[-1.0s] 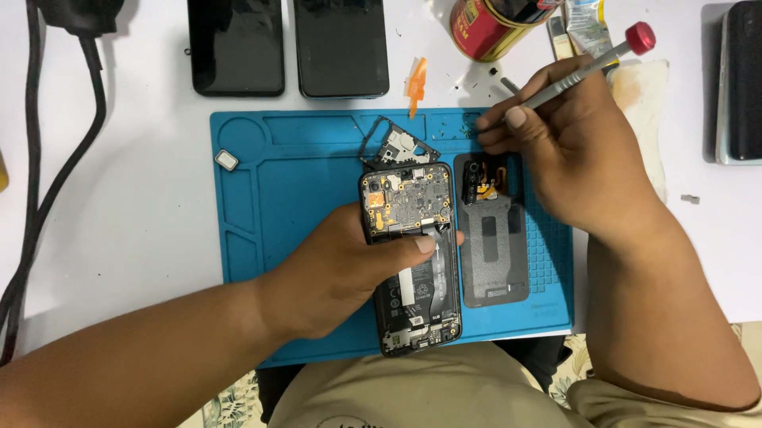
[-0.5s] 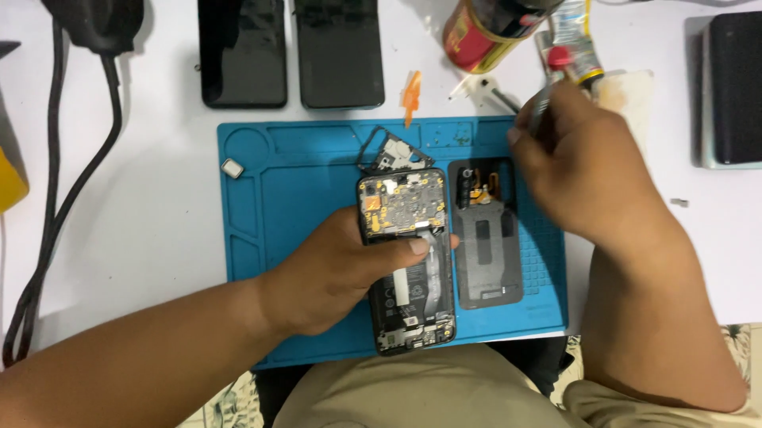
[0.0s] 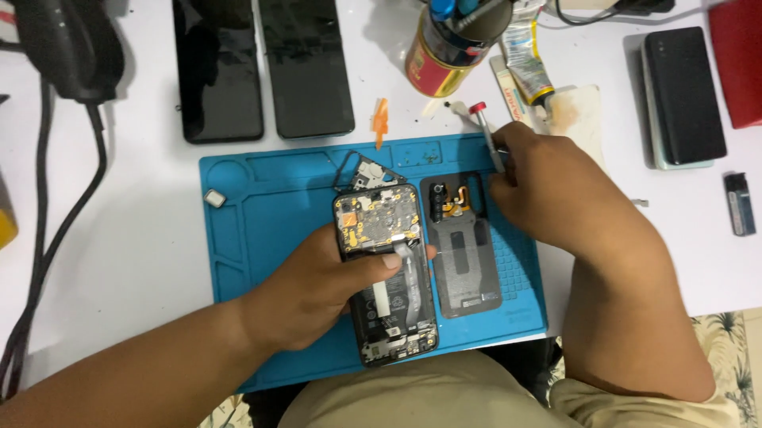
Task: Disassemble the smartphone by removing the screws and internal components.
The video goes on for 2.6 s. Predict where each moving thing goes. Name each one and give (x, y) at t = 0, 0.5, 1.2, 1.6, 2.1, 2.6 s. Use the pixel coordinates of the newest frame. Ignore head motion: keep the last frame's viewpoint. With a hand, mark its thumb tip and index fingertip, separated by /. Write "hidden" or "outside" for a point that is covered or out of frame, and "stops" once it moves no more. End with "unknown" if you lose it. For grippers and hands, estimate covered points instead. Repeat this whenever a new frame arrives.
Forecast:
opened smartphone with exposed circuit board: (386, 273) (388, 276) (391, 273) (393, 282) (393, 279) (397, 286)
silver screwdriver with red cap: (493, 149) (458, 164) stops
left hand: (398, 258)/(426, 226) (394, 268)/(427, 225) (400, 273)/(425, 232) (401, 288)/(432, 234) (401, 284)/(431, 235) (404, 295)/(426, 272)
right hand: (508, 180)/(511, 166) (490, 166)/(496, 143) (427, 266)/(415, 245) (417, 258)/(421, 258) (417, 258)/(420, 248) (406, 282)/(400, 265)

